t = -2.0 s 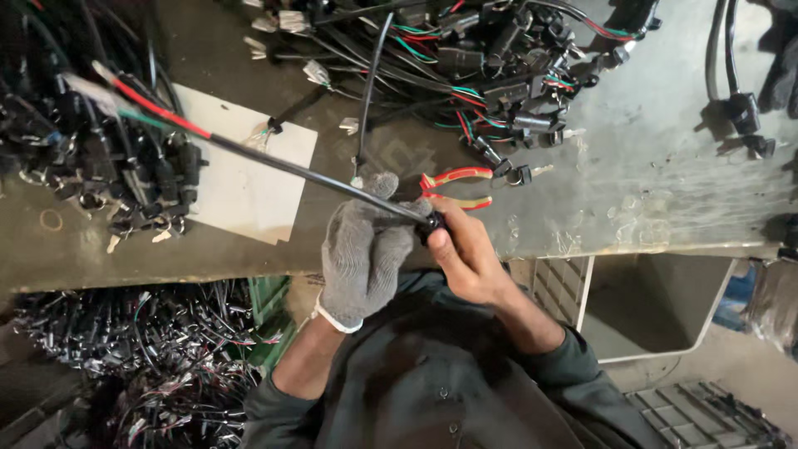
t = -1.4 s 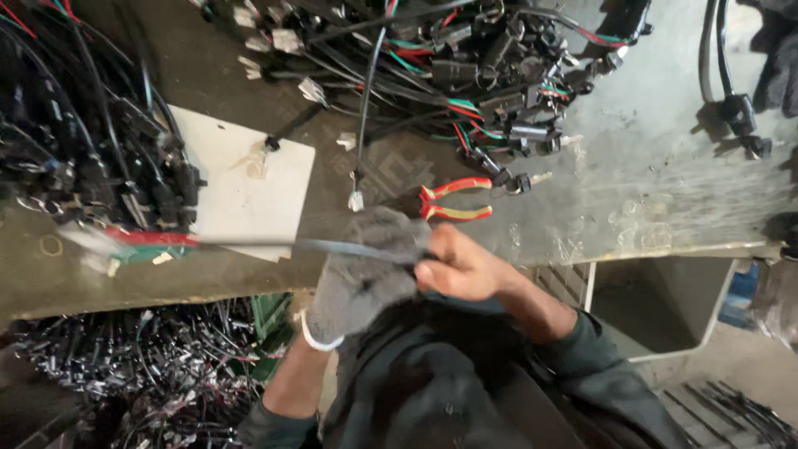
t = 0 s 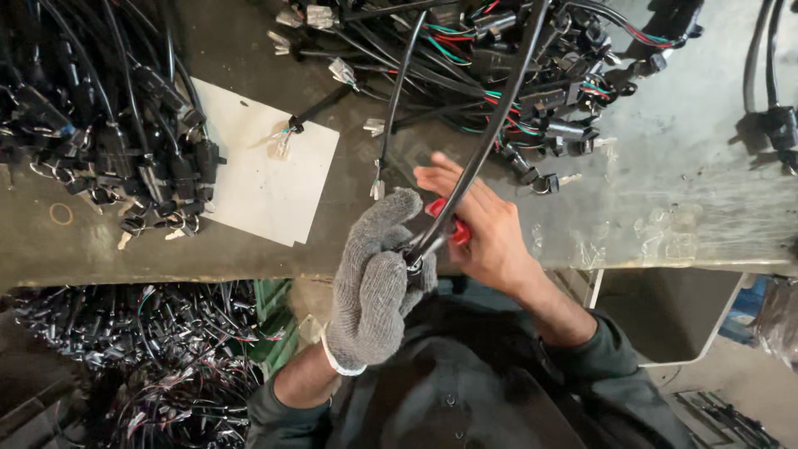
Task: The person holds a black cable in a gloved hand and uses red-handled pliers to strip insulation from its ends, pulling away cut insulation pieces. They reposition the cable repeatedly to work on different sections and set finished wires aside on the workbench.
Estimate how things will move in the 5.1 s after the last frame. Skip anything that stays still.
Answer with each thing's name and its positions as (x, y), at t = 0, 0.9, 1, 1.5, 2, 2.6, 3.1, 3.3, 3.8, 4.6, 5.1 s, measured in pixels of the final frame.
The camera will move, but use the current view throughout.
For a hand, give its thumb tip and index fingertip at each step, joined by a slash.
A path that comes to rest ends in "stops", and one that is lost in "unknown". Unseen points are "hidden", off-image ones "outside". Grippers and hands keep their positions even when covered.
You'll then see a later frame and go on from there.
red and yellow pliers: (449, 222) (451, 240) (454, 239) (445, 248) (452, 241) (440, 195) stops
black cable with key switch: (480, 156) (468, 143) (475, 145) (484, 145) (519, 179) (129, 126) hidden hidden hidden hidden hidden
black cable with key switch: hidden hidden hidden hidden hidden hidden hidden (605, 119) (398, 265) (573, 321) (348, 202)
left hand: (400, 263)/(402, 218) (429, 272)/(392, 213) (423, 266)/(391, 216) (411, 251)/(398, 210) (433, 299)/(437, 232) (169, 172)/(105, 133) (428, 204)/(401, 150) (501, 227)/(492, 177) (339, 242)/(360, 189) (503, 343)/(516, 306) (409, 219)/(398, 199)
right hand: (454, 232)/(439, 203) (425, 234)/(447, 220) (426, 239)/(453, 225) (428, 260)/(445, 234) (405, 232)/(434, 225) (437, 140)/(444, 88) unknown

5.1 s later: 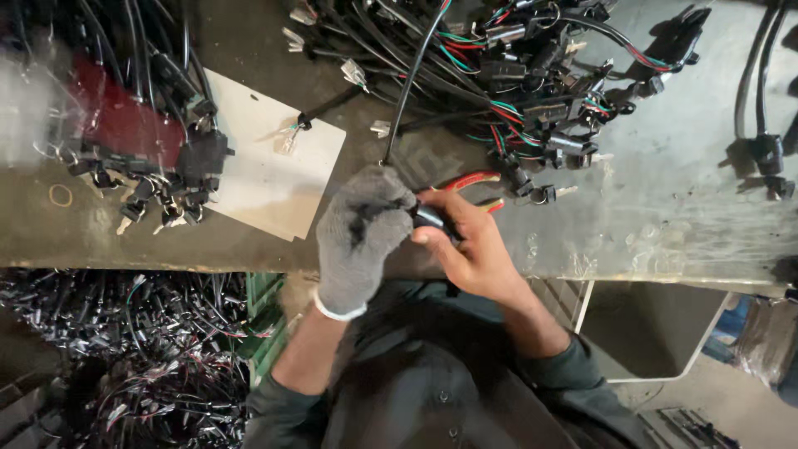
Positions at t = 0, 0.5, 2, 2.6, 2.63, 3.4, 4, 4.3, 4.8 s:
red and yellow pliers: (454, 191) (454, 191) (454, 191) (503, 207) (512, 203) (448, 240) (451, 244) (450, 241) (453, 250)
black cable with key switch: (349, 202) (333, 274) (374, 123) (454, 142) (469, 135) (472, 161) (503, 169) (507, 159) (541, 198)
left hand: (408, 221)/(399, 201) (425, 247)/(415, 230) (410, 230)/(423, 199) (397, 249)/(414, 223) (399, 251)/(418, 225) (411, 273)/(406, 199) (421, 259)/(389, 212) (406, 246)/(393, 214) (431, 301)/(427, 228)
right hand: (424, 241)/(422, 215) (437, 235)/(438, 204) (427, 225)/(436, 198) (484, 218)/(476, 195) (475, 225)/(468, 202) (414, 242)/(440, 222) (426, 237)/(452, 223) (441, 252)/(456, 232) (403, 241)/(430, 228)

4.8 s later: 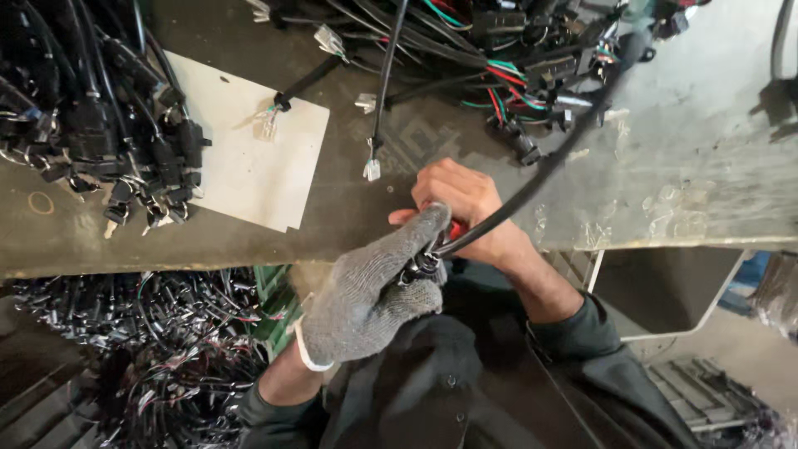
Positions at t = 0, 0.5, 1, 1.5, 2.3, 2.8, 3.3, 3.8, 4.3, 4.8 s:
red and yellow pliers: (455, 229) (432, 186) (441, 161) stops
black cable with key switch: (549, 168) (398, 124) hidden hidden hidden hidden hidden hidden hidden hidden
black cable with key switch: (394, 37) (394, 37) outside (583, 122) (410, 247) (548, 266) (420, 254) (279, 232) (280, 150) (352, 85)
left hand: (433, 288)/(424, 210) (361, 212)/(311, 150) (372, 183)/(335, 127) (472, 221)/(475, 190) (338, 211)/(391, 200) (519, 303)/(503, 250) (425, 248)/(448, 273) (399, 223)/(388, 200) (413, 226)/(393, 198) (402, 225)/(362, 167)
right hand: (402, 221)/(430, 206) (422, 205)/(439, 165) outside (564, 168)/(513, 150) (414, 245)/(421, 226) outside/(687, 272) (735, 35)/(628, 73) (422, 222)/(424, 176) (435, 220)/(425, 186) (430, 202)/(421, 179)

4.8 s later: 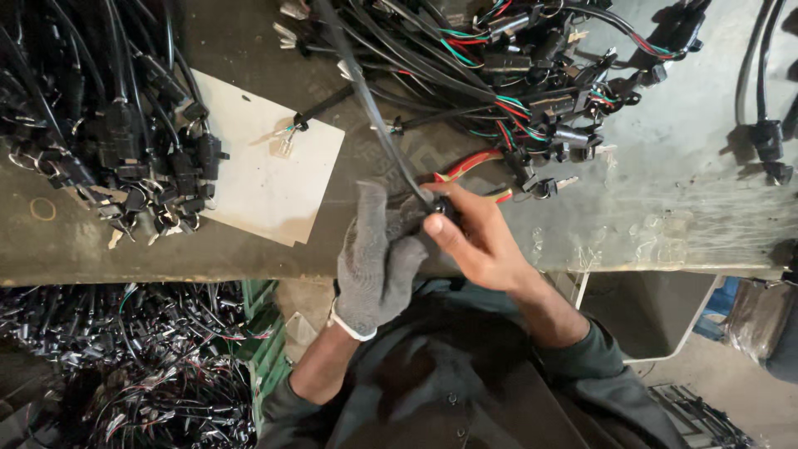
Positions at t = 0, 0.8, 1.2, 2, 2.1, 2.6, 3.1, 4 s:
red and yellow pliers: (455, 178) (455, 178) (455, 178) (436, 223) (432, 223) (443, 231) (441, 243) (439, 243)
black cable with key switch: (372, 112) (312, 270) (380, 99) (477, 164) (489, 170) (466, 167) (443, 145) (459, 145)
left hand: (411, 244)/(376, 188) (419, 303)/(424, 265) (404, 215)/(410, 177) (385, 256)/(391, 208) (387, 257)/(387, 206) (418, 284)/(391, 207) (422, 268)/(388, 216) (425, 280)/(405, 209)
right hand: (436, 224)/(426, 202) (432, 290)/(393, 269) (427, 223)/(432, 181) (438, 232)/(428, 209) (433, 225)/(426, 204) (418, 234)/(432, 215) (435, 244)/(441, 222) (416, 241)/(437, 228)

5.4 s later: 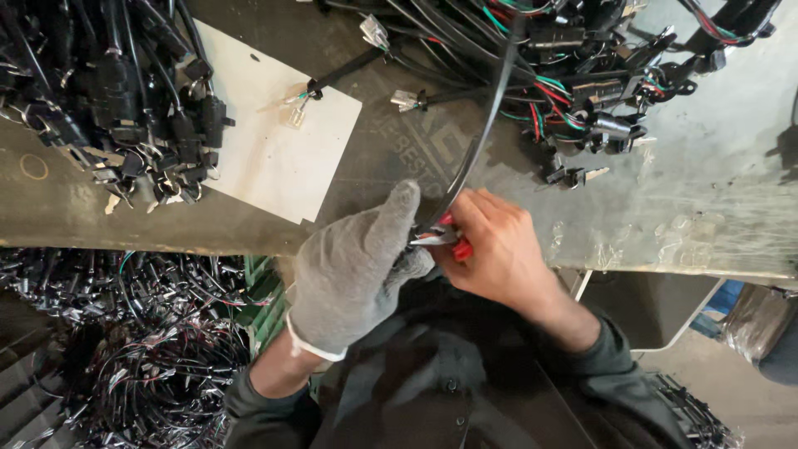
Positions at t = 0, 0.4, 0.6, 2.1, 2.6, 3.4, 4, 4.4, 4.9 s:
red and yellow pliers: (451, 237) (466, 239) (467, 242) (484, 201) stops
black cable with key switch: (484, 131) (510, 222) (531, 224) hidden hidden hidden hidden hidden hidden
black cable with key switch: hidden hidden hidden (633, 147) (733, 109) (726, 121) hidden hidden hidden
black cable with key switch: hidden hidden hidden (428, 52) (457, 67) (430, 34) (409, 8) (421, 9) (423, 13)
left hand: (428, 269)/(408, 190) (438, 301)/(446, 221) (436, 308)/(456, 232) (513, 206)/(514, 137) (481, 165)/(518, 156) (533, 241)/(559, 174) (447, 166)/(424, 105) (452, 175)/(434, 123) (458, 181)/(434, 124)
right hand: (436, 241)/(452, 216) (414, 237)/(446, 220) (417, 247)/(454, 230) (707, 115)/(649, 120) (788, 83)/(752, 79) (714, 161)/(668, 150) outside unknown

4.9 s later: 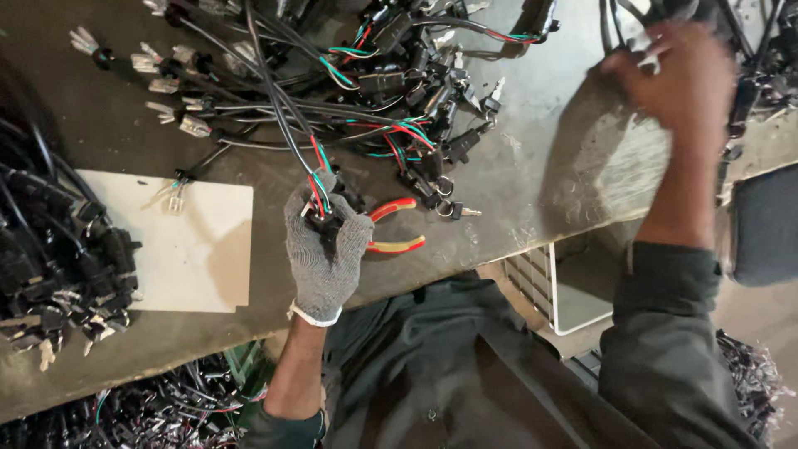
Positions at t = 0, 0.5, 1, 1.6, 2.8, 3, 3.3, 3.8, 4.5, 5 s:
black cable with key switch: (274, 100) (282, 83) (289, 100) (397, 143) (469, 309) (442, 275) (280, 151) (246, 318) (269, 197) (262, 236)
pair of black switch cables: (623, 31) (674, 49) hidden hidden hidden hidden hidden hidden hidden hidden
left hand: (363, 220)/(324, 181) (373, 221)/(334, 183) (373, 227)/(339, 184) (348, 257)/(361, 241) (449, 319)/(462, 315) (431, 305)/(427, 282) (294, 243)/(313, 216) (351, 289)/(323, 272) (382, 261)/(339, 207) (367, 291)/(365, 245)
right hand: (612, 64)/(650, 42) (672, 83)/(702, 62) (727, 35)/(721, 25) (391, 183)/(354, 187) (532, 209)/(510, 277) (583, 186)/(517, 249) (341, 239)/(306, 173) (382, 265)/(358, 226) (398, 257)/(374, 221) (374, 282)/(361, 272)

